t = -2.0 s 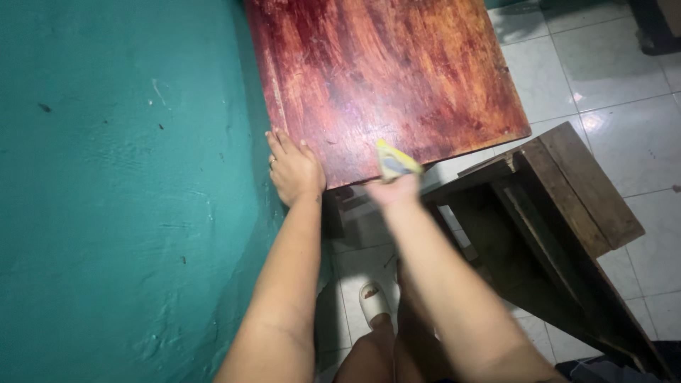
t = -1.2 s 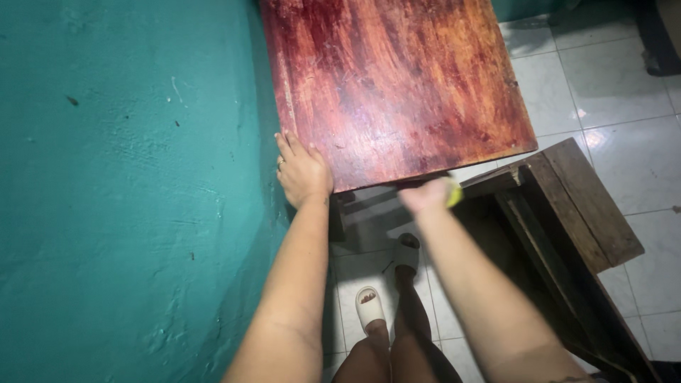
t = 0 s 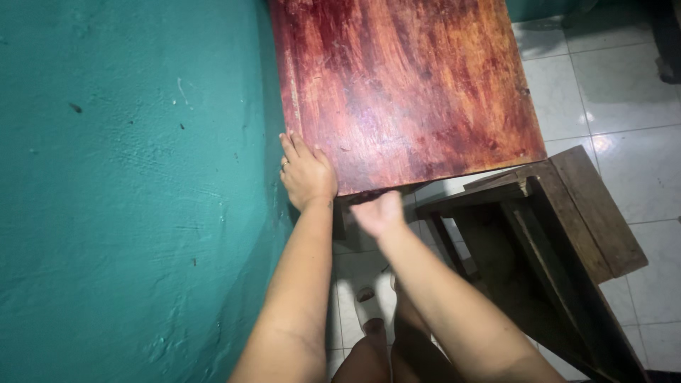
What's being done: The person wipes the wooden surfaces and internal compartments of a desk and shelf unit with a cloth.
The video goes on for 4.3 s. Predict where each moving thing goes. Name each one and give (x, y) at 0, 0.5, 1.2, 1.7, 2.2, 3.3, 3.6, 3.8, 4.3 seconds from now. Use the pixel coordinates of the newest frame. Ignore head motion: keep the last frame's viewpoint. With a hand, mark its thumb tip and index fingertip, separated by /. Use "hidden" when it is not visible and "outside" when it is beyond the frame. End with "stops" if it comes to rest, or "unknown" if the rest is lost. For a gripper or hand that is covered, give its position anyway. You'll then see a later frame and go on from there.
yellow cloth with orange trim: (454, 200) (478, 197) (438, 208) (404, 216) (364, 165) (304, 139) (303, 138) (315, 172) (325, 165)
left hand: (318, 149)/(291, 132) (315, 150)/(288, 134) (316, 148)/(290, 133) (315, 147)/(288, 132) (315, 151)/(290, 135) (333, 145)/(315, 120) (330, 151)/(322, 127) (344, 189)/(335, 164) (316, 140)/(289, 124)
right hand: (380, 173)/(361, 165) (468, 156)/(447, 140) (366, 178)/(350, 171) (416, 204)/(405, 194) (365, 181)/(375, 149) (421, 137)/(451, 113) (422, 137)/(452, 112) (424, 132)/(453, 108) (421, 131)/(450, 105)

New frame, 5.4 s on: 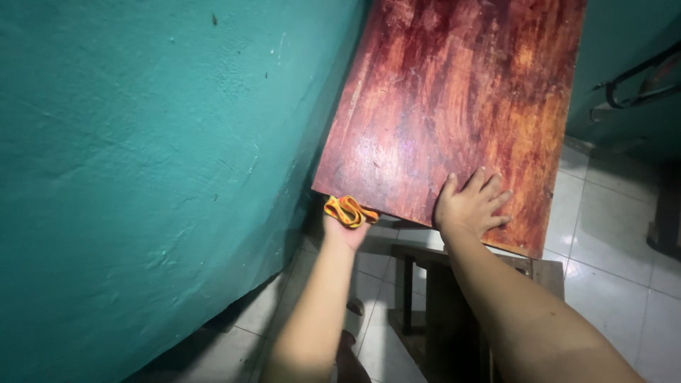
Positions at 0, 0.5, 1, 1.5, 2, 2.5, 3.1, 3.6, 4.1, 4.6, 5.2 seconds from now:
yellow cloth with orange trim: (349, 212) (344, 174) (341, 177) (401, 192) (368, 179) (410, 199) (410, 199) (400, 187) (514, 206) (448, 187) (511, 230)
left hand: (334, 196)/(352, 188) (351, 187)/(333, 174) (342, 196)/(336, 181) (399, 210)/(400, 201) (367, 183)/(366, 184) (382, 165)/(356, 141) (360, 152)/(331, 130) stops
right hand: (451, 176)/(483, 169) (453, 177)/(486, 170) (452, 176)/(485, 169) (452, 175)/(484, 168) (452, 177)/(484, 170) (452, 176)/(484, 170) (454, 176)/(484, 169) (385, 198)/(392, 176) (503, 206)/(527, 194) (449, 197)/(450, 184) (536, 214)/(529, 229)

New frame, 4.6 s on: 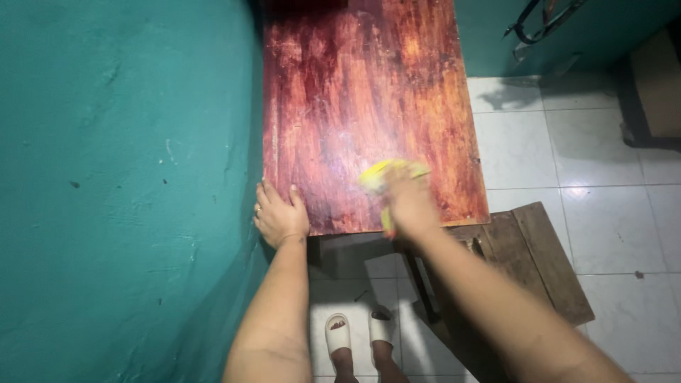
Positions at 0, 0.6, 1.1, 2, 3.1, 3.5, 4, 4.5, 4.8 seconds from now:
yellow cloth with orange trim: (389, 181) (466, 194) (462, 194) (455, 201) (445, 81) (455, 156) (459, 195) (450, 68) (452, 106)
left hand: (294, 188)/(263, 180) (294, 186)/(263, 177) (289, 190)/(258, 180) (351, 189)/(321, 160) (392, 185)/(367, 155) stops
right hand: (391, 190)/(390, 177) (478, 173)/(481, 186) (482, 178)/(479, 189) (473, 187)/(470, 199) (449, 85)/(456, 74) (458, 159)/(463, 147) (463, 198)/(471, 184) (453, 68)/(458, 63) (456, 106)/(461, 101)

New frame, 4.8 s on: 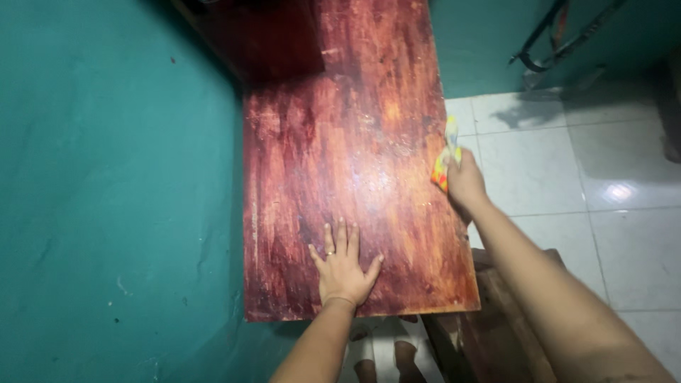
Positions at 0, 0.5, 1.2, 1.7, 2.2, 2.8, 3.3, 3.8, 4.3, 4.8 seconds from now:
yellow cloth with orange trim: (446, 155) (469, 261) (446, 125) (467, 227) (432, 226) (436, 114) (469, 186) hidden hidden hidden
right hand: (449, 158)/(455, 149) (467, 268)/(479, 249) (447, 133)/(458, 121) (466, 226)/(472, 218) (407, 257)/(407, 232) (411, 124)/(421, 104) (464, 176)/(448, 179) (467, 257)/(451, 263) (472, 170)/(434, 184) (480, 255)/(458, 258)

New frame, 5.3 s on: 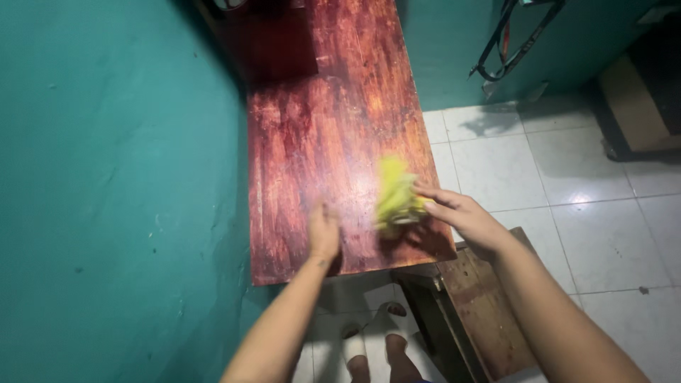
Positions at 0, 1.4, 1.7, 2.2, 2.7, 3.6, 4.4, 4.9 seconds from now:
yellow cloth with orange trim: (397, 198) (262, 201) (278, 249) (304, 239) (260, 300) (320, 196) (316, 201) (312, 211)
left hand: (337, 209)/(321, 192) (283, 203)/(268, 187) (292, 266)/(281, 245) (331, 251)/(322, 223) (256, 303)/(254, 300) (284, 229)/(257, 214) (275, 231)/(259, 214) (275, 232)/(259, 214)
right hand: (432, 198)/(422, 194) (388, 217)/(406, 198) (386, 217)/(404, 197) (387, 217)/(405, 197) (386, 218)/(405, 198) (387, 220)/(405, 200) (329, 209)/(317, 190) (316, 230)/(307, 207)

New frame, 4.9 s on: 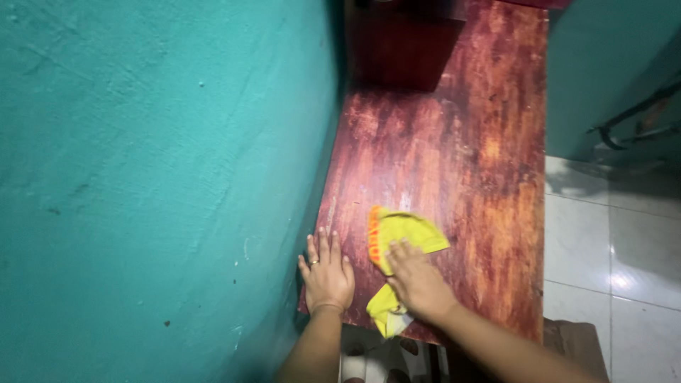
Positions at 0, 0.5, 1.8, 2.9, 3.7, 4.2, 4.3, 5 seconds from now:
yellow cloth with orange trim: (398, 255) (368, 167) (448, 240) (373, 122) (405, 202) (401, 192) (447, 189) (355, 218)
right hand: (393, 275)/(391, 246) (352, 187)/(357, 160) (431, 260)/(447, 227) (358, 139)/(362, 113) (371, 223)/(395, 187) (388, 213)/(395, 186) (426, 204)/(442, 182) (345, 241)/(345, 211)

